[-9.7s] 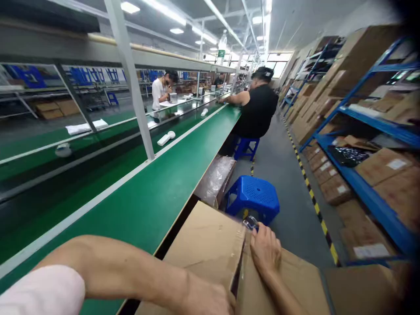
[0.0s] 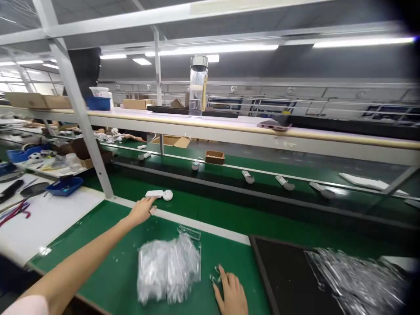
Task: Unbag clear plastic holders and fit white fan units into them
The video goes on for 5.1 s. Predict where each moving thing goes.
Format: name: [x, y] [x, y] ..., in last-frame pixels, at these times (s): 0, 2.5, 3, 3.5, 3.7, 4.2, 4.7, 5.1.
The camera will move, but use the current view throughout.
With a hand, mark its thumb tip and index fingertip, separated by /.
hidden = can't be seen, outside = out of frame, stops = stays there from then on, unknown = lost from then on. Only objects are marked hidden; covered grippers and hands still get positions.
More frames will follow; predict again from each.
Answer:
black tray of clear holders: [328, 280] outside outside outside stops
white fan unit: hidden hidden hidden [355, 298] [317, 271] [245, 237] [197, 230] [164, 202]
clear plastic holder: hidden hidden hidden outside [319, 281] [250, 252] [207, 246] [166, 210]

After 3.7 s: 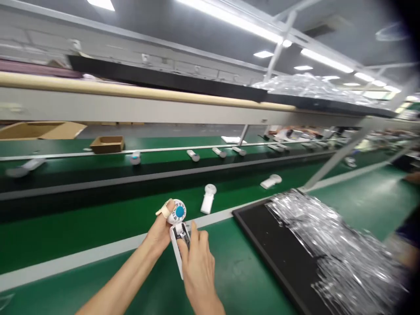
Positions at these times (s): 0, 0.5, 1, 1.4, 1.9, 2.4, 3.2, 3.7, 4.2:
white fan unit: [178, 232] [100, 245] [28, 274] outside hidden hidden outside stops
white fan unit: [209, 199] [209, 199] [209, 199] [209, 199] [209, 199] [162, 209] [132, 232] [115, 236] [115, 208]
clear plastic holder: [182, 238] [112, 257] [52, 284] [8, 252] hidden hidden outside stops
clear plastic holder: outside outside outside outside [90, 284] [196, 241] [114, 239] [77, 260] [99, 212]
left hand: [175, 201]/[176, 205] outside/[30, 230] outside outside [110, 200]/[108, 191] [176, 189]/[170, 187] [106, 211]/[122, 206] [76, 237]/[83, 237] outside
right hand: [179, 237]/[186, 224] [33, 294]/[70, 250] outside outside [99, 262]/[100, 264] [201, 241]/[193, 242] [123, 244]/[133, 218] [112, 227]/[108, 244] [111, 195]/[117, 201]

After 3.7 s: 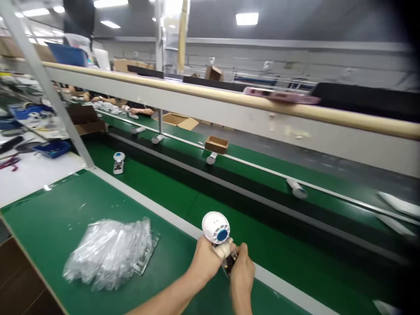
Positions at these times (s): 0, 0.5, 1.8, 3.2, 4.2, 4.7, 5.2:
white fan unit: [221, 241] [215, 208] [227, 218] stops
white fan unit: [387, 309] [387, 309] [387, 309] [329, 286] outside [404, 297] [413, 309]
clear plastic holder: [230, 261] [213, 208] [194, 201] stops
pile of bagged clear holders: [110, 254] [110, 254] outside outside stops
left hand: [233, 240]/[227, 238] [117, 212]/[106, 203] outside [389, 280]/[366, 266] outside [306, 252]/[287, 246] [271, 314]/[264, 304]
right hand: [241, 243]/[227, 251] [225, 200]/[225, 207] outside unknown

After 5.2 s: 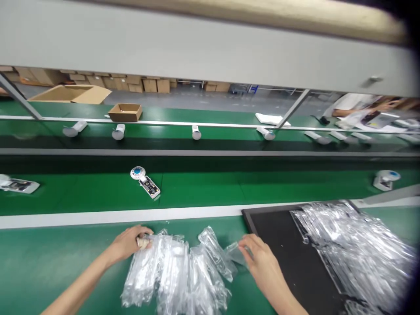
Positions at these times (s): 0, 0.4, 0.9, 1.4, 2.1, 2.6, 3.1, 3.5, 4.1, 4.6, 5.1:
clear plastic holder: [235, 255] [230, 229] stops
bunch of empty clear bags: [236, 254] [262, 247] [140, 283] [130, 288] [165, 297] outside [156, 297] [141, 260] [125, 276] [101, 283] [117, 295]
left hand: [150, 240]/[152, 234] [146, 247]/[146, 251] [126, 270]/[129, 271] [117, 278]/[119, 281] [150, 282]/[153, 292] outside/[198, 270] [157, 279]/[157, 280] [155, 244]/[157, 240] [144, 251]/[146, 253] [115, 253]/[109, 258] [137, 270]/[146, 240]
right hand: [245, 240]/[244, 245] [293, 255]/[290, 254] [178, 248]/[183, 236] [200, 256]/[191, 255] [247, 286]/[233, 252] [199, 261]/[197, 274] [199, 249]/[197, 241] [217, 244]/[212, 248] [235, 254]/[232, 260] [169, 246]/[166, 234] [167, 260]/[161, 273]

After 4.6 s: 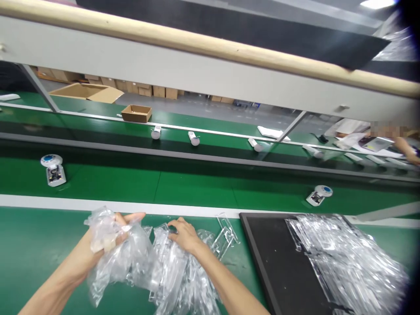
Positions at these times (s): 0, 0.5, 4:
bunch of empty clear bags: [118, 252] [129, 266] [133, 296]
left hand: [131, 228]/[124, 234] [147, 247]/[154, 225] [133, 284]/[125, 287]
right hand: [169, 238]/[167, 228] [172, 243]/[167, 253] [164, 250]/[159, 253]

